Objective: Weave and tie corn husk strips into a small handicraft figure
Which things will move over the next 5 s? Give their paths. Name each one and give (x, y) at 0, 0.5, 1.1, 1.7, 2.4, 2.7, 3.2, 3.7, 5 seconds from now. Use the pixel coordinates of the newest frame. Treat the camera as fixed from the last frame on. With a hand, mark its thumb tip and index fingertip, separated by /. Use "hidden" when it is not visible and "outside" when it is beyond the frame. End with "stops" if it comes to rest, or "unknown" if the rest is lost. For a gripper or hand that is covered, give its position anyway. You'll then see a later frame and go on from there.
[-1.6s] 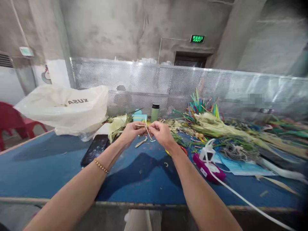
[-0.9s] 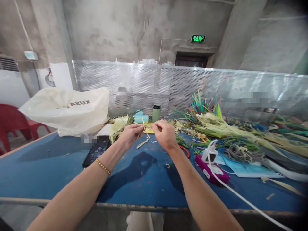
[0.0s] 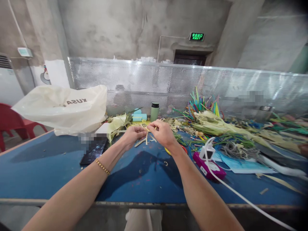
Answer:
left hand: (150, 134)/(148, 135) (153, 135)/(150, 139) (151, 136)/(149, 137) (151, 134)/(149, 138) (151, 134)/(150, 139) (151, 135)/(150, 139) (149, 137)/(149, 137) (148, 132)/(147, 132) (147, 128)/(147, 128)

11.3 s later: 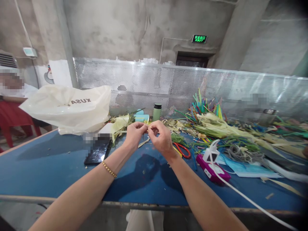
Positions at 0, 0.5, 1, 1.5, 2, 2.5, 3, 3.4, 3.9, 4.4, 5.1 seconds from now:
left hand: (150, 127)/(148, 127) (152, 127)/(150, 128) (153, 127)/(152, 128) (155, 130)/(152, 129) (153, 129)/(151, 130) (148, 127)/(147, 128) (148, 127)/(146, 128) (147, 126)/(145, 127) (149, 129)/(146, 129) (153, 133)/(150, 134) (154, 134)/(151, 133)
right hand: (150, 129)/(150, 131) (153, 125)/(155, 126) (154, 125)/(156, 126) (154, 124)/(156, 126) (153, 125)/(155, 127) (149, 129)/(150, 132) (149, 131)/(149, 132) (151, 126)/(150, 131) (149, 129)/(145, 129) (151, 129)/(151, 130) (151, 132)/(151, 133)

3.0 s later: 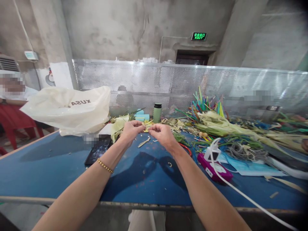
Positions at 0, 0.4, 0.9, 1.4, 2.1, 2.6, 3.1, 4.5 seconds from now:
left hand: (148, 127)/(146, 127) (146, 126)/(145, 127) (148, 128)/(146, 129) (152, 132)/(150, 133) (154, 133)/(150, 133) (149, 130)/(146, 129) (150, 132)/(148, 129) (150, 129)/(148, 128)
right hand: (149, 131)/(148, 131) (150, 126)/(150, 130) (149, 129)/(145, 129) (150, 129)/(151, 130) (150, 132)/(151, 132) (153, 123)/(152, 128) (151, 131)/(150, 132) (152, 125)/(151, 125)

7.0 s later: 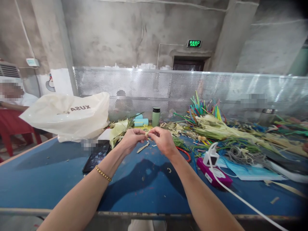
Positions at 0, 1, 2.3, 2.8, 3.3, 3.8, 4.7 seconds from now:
left hand: (149, 138)/(147, 136) (148, 146)/(148, 145) (152, 140)/(149, 141) (146, 131)/(143, 132) (144, 129)/(142, 132) (145, 129)/(143, 131) (149, 132)/(148, 137)
right hand: (149, 134)/(148, 135) (146, 139)/(144, 139) (148, 135)/(151, 139) (145, 135)/(147, 142) (146, 138)/(147, 141) (146, 132)/(148, 135) (149, 130)/(150, 134)

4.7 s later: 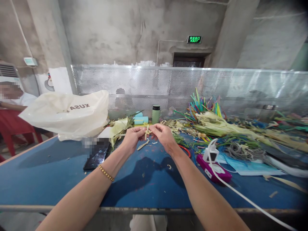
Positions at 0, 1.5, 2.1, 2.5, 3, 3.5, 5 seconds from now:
small corn husk strip figure: (147, 130) (148, 130) (148, 130) (148, 133) (149, 138) (149, 140) (145, 130)
left hand: (149, 129)/(148, 134) (150, 130)/(149, 131) (150, 130)/(148, 131) (153, 139)/(151, 139) (153, 146)/(153, 144) (153, 146)/(152, 145) (145, 129)/(143, 130)
right hand: (149, 127)/(150, 131) (148, 129)/(150, 133) (148, 130)/(150, 133) (151, 130)/(148, 132) (148, 138)/(148, 140) (146, 135)/(147, 137) (148, 129)/(150, 136)

